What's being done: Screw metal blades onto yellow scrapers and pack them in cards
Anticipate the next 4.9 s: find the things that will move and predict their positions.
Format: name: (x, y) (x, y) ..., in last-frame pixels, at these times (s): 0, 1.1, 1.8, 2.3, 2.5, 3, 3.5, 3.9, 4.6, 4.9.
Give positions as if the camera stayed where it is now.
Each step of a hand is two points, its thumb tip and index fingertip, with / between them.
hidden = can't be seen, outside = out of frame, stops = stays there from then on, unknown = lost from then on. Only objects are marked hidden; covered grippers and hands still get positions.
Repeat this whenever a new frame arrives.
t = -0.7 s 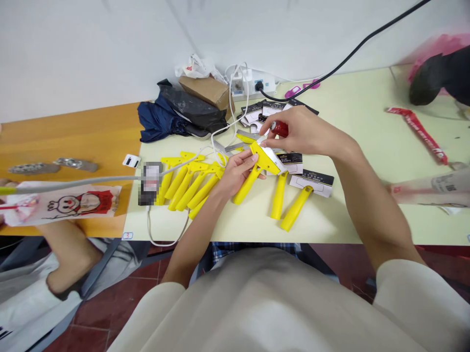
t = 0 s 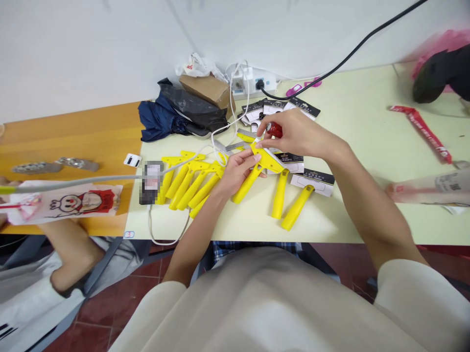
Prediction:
yellow scraper: (256, 171) (253, 169) (254, 170) (255, 170) (250, 166) (232, 162) stops
red-handled screwdriver: (276, 130) (276, 133) (276, 133) (278, 135) (279, 129) (264, 158) (267, 152) (262, 161) (259, 160) (261, 149)
metal scraper blade: (270, 154) (261, 144) (260, 144) (260, 143) (257, 140) (225, 133) (234, 137) (231, 136) stops
left hand: (263, 156)/(266, 153) (262, 153)/(262, 149) (263, 155)/(262, 155) (265, 159)/(265, 153) (257, 152)/(255, 149) (229, 144)/(228, 143) (235, 148)/(232, 147) (233, 146)/(230, 144) (233, 146)/(230, 147) (234, 146)/(230, 148)
right hand: (259, 144)/(260, 140) (262, 143)/(263, 145) (260, 146)/(261, 145) (261, 150)/(263, 147) (260, 138)/(264, 140) (264, 165)/(264, 166) (264, 158)/(269, 160) (263, 164)/(264, 169) (261, 161)/(262, 166) (262, 152)/(254, 155)

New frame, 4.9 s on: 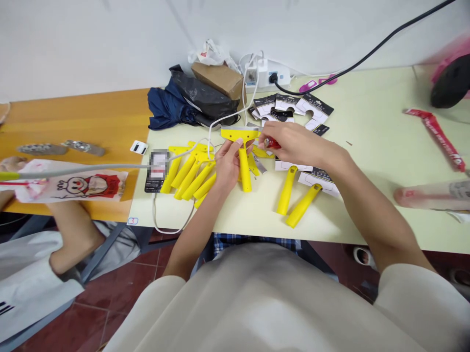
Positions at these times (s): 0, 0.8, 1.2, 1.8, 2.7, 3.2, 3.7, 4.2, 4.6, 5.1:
yellow scraper: (243, 156) (252, 162) (254, 164) (240, 156) (239, 156) (248, 162) (258, 171) (259, 174) (259, 173) (258, 170)
red-handled screwdriver: (272, 144) (271, 137) (281, 128) (280, 139) (263, 154) (276, 140) (270, 140) (276, 136) (276, 136) (280, 129)
metal scraper blade: (240, 128) (248, 135) (251, 135) (235, 127) (236, 127) (250, 133) hidden hidden hidden hidden
left hand: (245, 139)/(240, 141) (255, 145)/(247, 153) (258, 147)/(254, 145) (239, 136)/(236, 138) (239, 137)/(236, 141) (253, 144)/(249, 146) (267, 156)/(264, 152) (272, 160)/(269, 156) (271, 159)/(268, 156) (267, 157)/(264, 155)
right hand: (272, 147)/(264, 149) (264, 140)/(264, 141) (267, 143)/(273, 140) (266, 141)/(276, 152) (261, 157)/(263, 162) (265, 150)/(266, 150) (263, 146)/(262, 147) (269, 152)/(269, 152) (270, 151)/(268, 152) (263, 148)/(271, 144)

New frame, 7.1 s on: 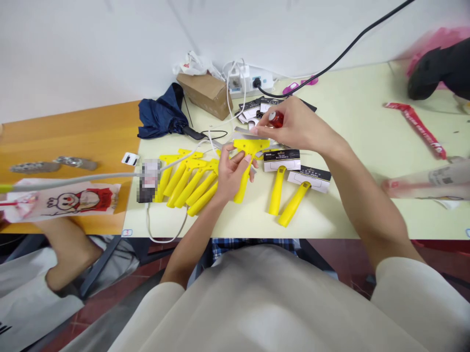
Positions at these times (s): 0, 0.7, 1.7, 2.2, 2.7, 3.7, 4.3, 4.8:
yellow scraper: (247, 166) (253, 171) (254, 173) (250, 170) (244, 166) stops
red-handled screwdriver: (276, 119) (270, 133) (271, 139) (274, 133) (276, 127) (267, 138) (270, 132) (273, 129)
metal scraper blade: (251, 137) (257, 145) (257, 148) (258, 144) (248, 139) stops
left hand: (253, 156)/(240, 150) (259, 159)/(247, 157) (261, 162)/(250, 159) (256, 157)/(246, 156) (248, 150)/(238, 154) (246, 152)/(240, 153) stops
right hand: (251, 132)/(266, 136) (254, 146)/(264, 145) (263, 151)/(272, 150) unknown

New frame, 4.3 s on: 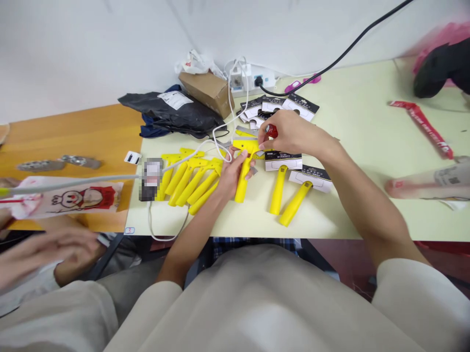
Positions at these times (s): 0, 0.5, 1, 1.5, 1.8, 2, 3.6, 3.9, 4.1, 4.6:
yellow scraper: (245, 165) (244, 165) (240, 162) (230, 156) (231, 156) (229, 156) (239, 167) stops
red-handled screwdriver: (272, 131) (275, 128) (271, 127) (250, 174) (251, 176) (252, 176) (251, 133) (249, 138) stops
metal scraper blade: (248, 139) (247, 139) (242, 135) (228, 130) (229, 130) (227, 129) hidden hidden hidden hidden
left hand: (251, 152)/(240, 152) (250, 152)/(239, 151) (245, 148)/(234, 148) (230, 140)/(222, 146) (231, 140)/(222, 146) (229, 139)/(221, 144) (243, 149)/(237, 152) (245, 152)/(237, 152) stops
right hand: (265, 146)/(262, 146) (262, 147)/(268, 142) (259, 139)/(262, 136) (249, 174)/(251, 180) (250, 175)/(253, 182) (253, 174)/(252, 181) (246, 138)/(244, 148) (251, 141)/(243, 148) (252, 143)/(244, 149) (254, 143)/(252, 148)

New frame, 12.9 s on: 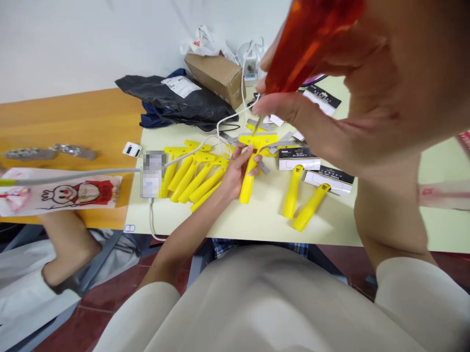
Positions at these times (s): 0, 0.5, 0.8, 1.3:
red-handled screwdriver: (297, 67) (319, 46) (314, 48) (315, 48)

